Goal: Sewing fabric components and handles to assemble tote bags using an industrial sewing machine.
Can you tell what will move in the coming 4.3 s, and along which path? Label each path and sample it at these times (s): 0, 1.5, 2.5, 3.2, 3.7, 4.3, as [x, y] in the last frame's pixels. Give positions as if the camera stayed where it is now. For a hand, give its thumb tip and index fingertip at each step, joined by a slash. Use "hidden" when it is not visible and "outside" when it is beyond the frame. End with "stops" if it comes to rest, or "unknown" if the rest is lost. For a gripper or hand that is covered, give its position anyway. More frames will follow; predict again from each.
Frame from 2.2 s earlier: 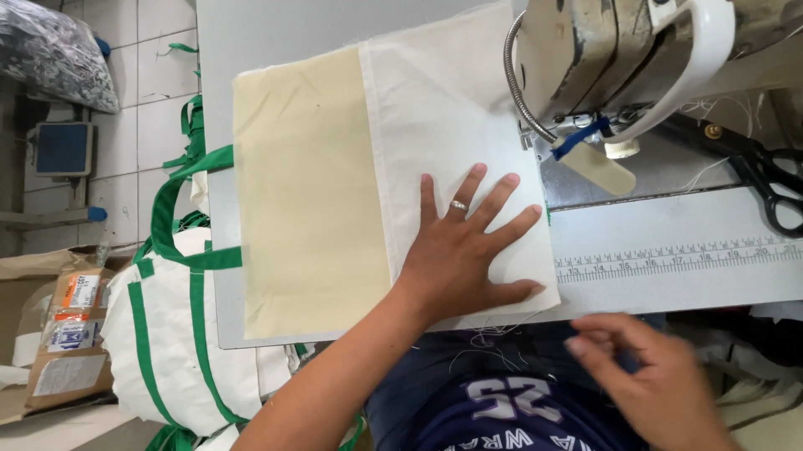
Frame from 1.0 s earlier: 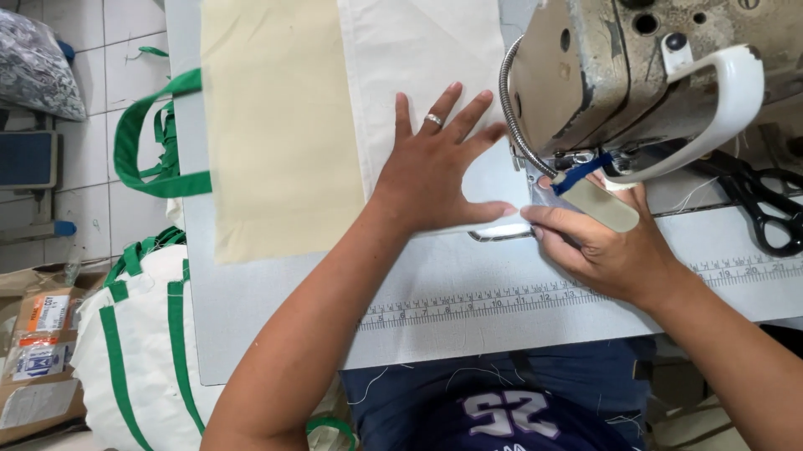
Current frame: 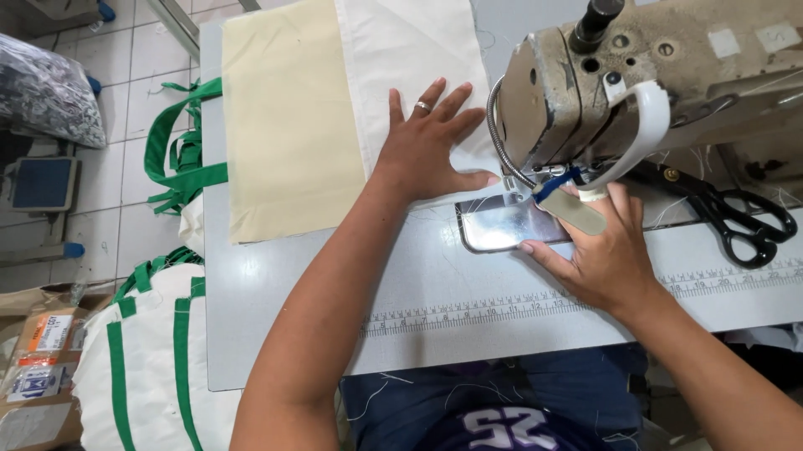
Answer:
cream and white tote bag panel with green handle: [351, 103] [323, 213] [399, 301] [386, 226] [387, 207] [382, 197]
left hand: [494, 179]/[484, 111] [481, 200]/[437, 138] [508, 273]/[496, 219] [496, 199]/[483, 143] [503, 293]/[499, 228] [509, 306]/[504, 230]
right hand: [526, 245]/[548, 207] [728, 280]/[718, 276] [546, 298]/[522, 276] [526, 238]/[513, 193] [518, 288]/[510, 230] [541, 319]/[530, 305]

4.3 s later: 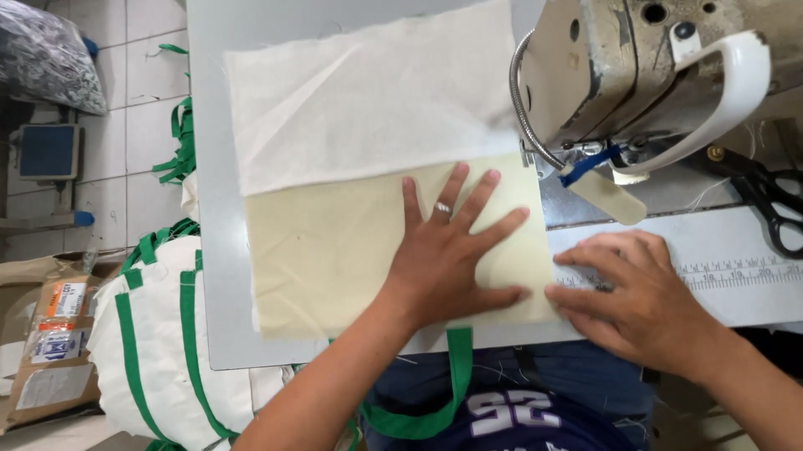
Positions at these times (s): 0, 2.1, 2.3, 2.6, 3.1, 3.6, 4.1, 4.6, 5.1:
cream and white tote bag panel with green handle: [389, 173] [350, 76] [326, 195] [338, 230] [337, 235] [326, 260] [349, 233] [369, 304] [388, 309]
left hand: [525, 294]/[524, 212] [506, 171]/[485, 76] [485, 231]/[437, 150] [461, 335]/[430, 299] [399, 379]/[409, 343] [389, 350]/[392, 339] [412, 377]/[419, 340] [503, 321]/[507, 266] [532, 355]/[518, 264]

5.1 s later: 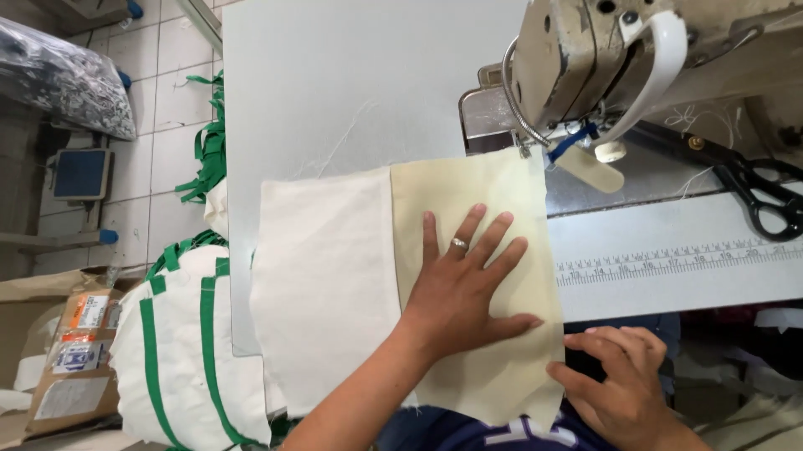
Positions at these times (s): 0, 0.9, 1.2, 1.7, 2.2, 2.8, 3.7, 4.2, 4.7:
cream and white tote bag panel with green handle: [401, 288] [407, 266] [403, 233] [404, 229] [402, 226] [398, 201] [386, 134] [375, 92] [369, 79]
left hand: [535, 323]/[520, 242] [542, 282]/[518, 192] [534, 253]/[515, 167] [530, 304]/[530, 251] [535, 326]/[541, 275] [531, 309]/[541, 256] [498, 234]/[524, 218] [485, 180]/[511, 171] [483, 160]/[509, 152]
right hand: [559, 373]/[545, 365] [579, 221]/[538, 216] [577, 195]/[534, 188] [547, 344]/[560, 309] [572, 330]/[555, 335] [559, 333]/[556, 316] [543, 277]/[541, 230] [533, 228]/[532, 178] [543, 211]/[552, 176]

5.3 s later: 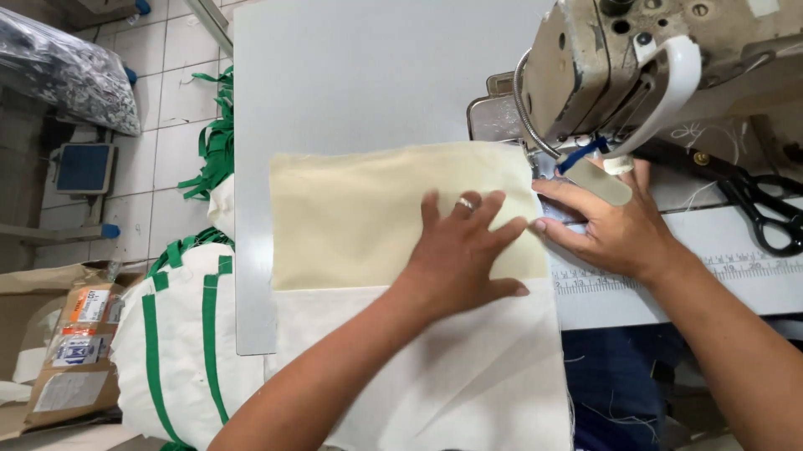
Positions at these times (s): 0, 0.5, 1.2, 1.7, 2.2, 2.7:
cream and white tote bag panel with green handle: [412, 288] [418, 312] [420, 310] [419, 273] [419, 242] [409, 196]
left hand: [522, 295]/[517, 227] [538, 316]/[527, 217] [546, 290]/[523, 186] [536, 256]/[518, 166] [550, 304]/[533, 241] [532, 271]/[519, 187]
right hand: [541, 224]/[539, 191] [540, 221]/[535, 194] [536, 225]/[537, 182] [542, 233]/[544, 189] [548, 265]/[543, 226] [535, 251]/[539, 180]

